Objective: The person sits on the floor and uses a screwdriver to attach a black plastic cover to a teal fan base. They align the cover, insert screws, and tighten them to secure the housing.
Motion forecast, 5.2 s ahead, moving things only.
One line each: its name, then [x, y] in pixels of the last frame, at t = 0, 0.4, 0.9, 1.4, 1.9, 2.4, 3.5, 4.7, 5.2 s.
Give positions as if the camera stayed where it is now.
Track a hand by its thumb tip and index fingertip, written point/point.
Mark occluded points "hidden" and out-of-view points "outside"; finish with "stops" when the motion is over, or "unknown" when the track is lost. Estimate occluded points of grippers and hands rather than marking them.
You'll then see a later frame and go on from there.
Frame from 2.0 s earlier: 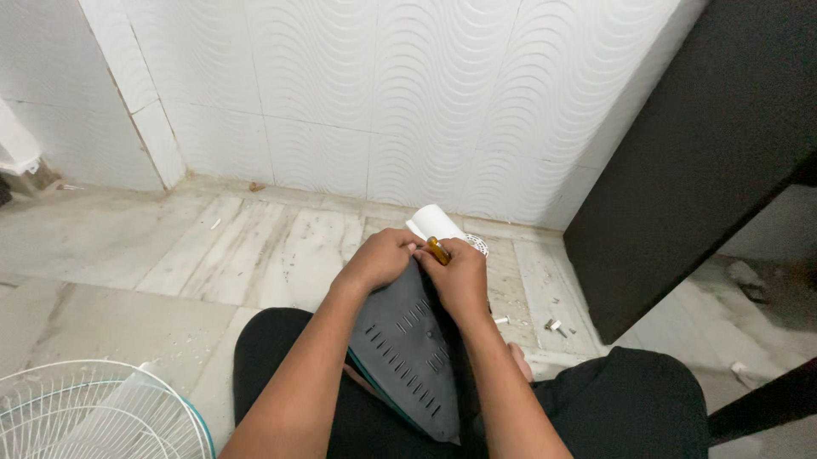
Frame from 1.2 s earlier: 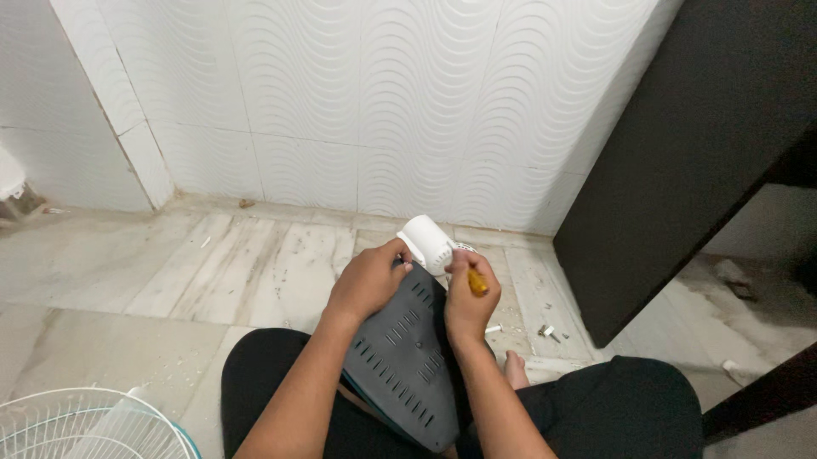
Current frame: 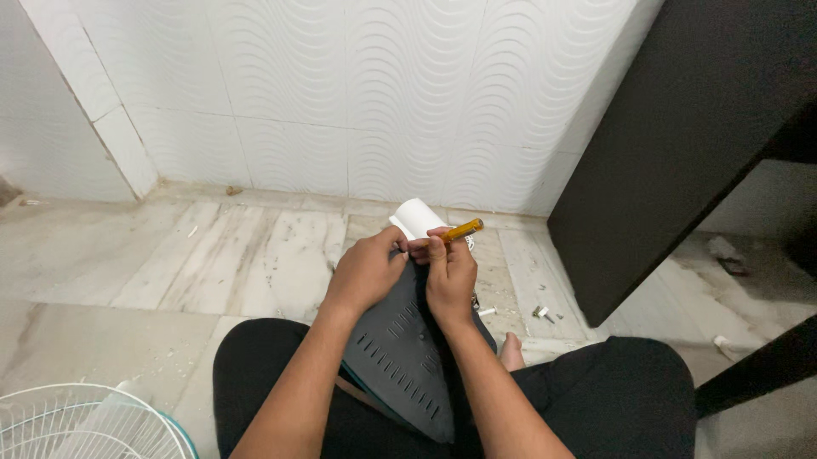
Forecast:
yellow-handled screwdriver: [456, 233] [453, 234] [446, 240] [440, 243] stops
right hand: [436, 236]/[431, 233] [433, 238]/[428, 234] [423, 243]/[427, 244] [418, 246]/[430, 237] [426, 251]/[458, 220] [420, 250]/[442, 238] [432, 247]/[459, 217] [429, 244]/[451, 217] [433, 245]/[441, 221]

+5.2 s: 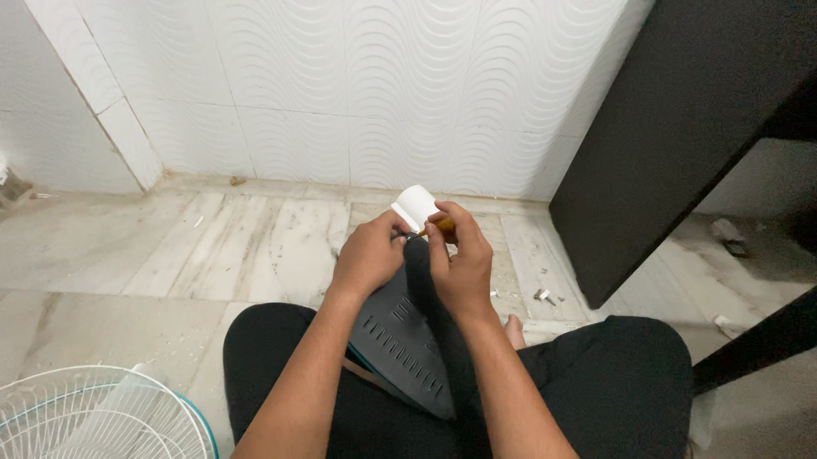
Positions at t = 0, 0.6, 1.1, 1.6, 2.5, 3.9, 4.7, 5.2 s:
right hand: [431, 227]/[439, 203] [435, 229]/[443, 199] [440, 229]/[443, 195] [431, 229]/[442, 191] [439, 230]/[444, 199] [442, 230]/[454, 218] [448, 229]/[456, 223] [450, 228]/[458, 213]

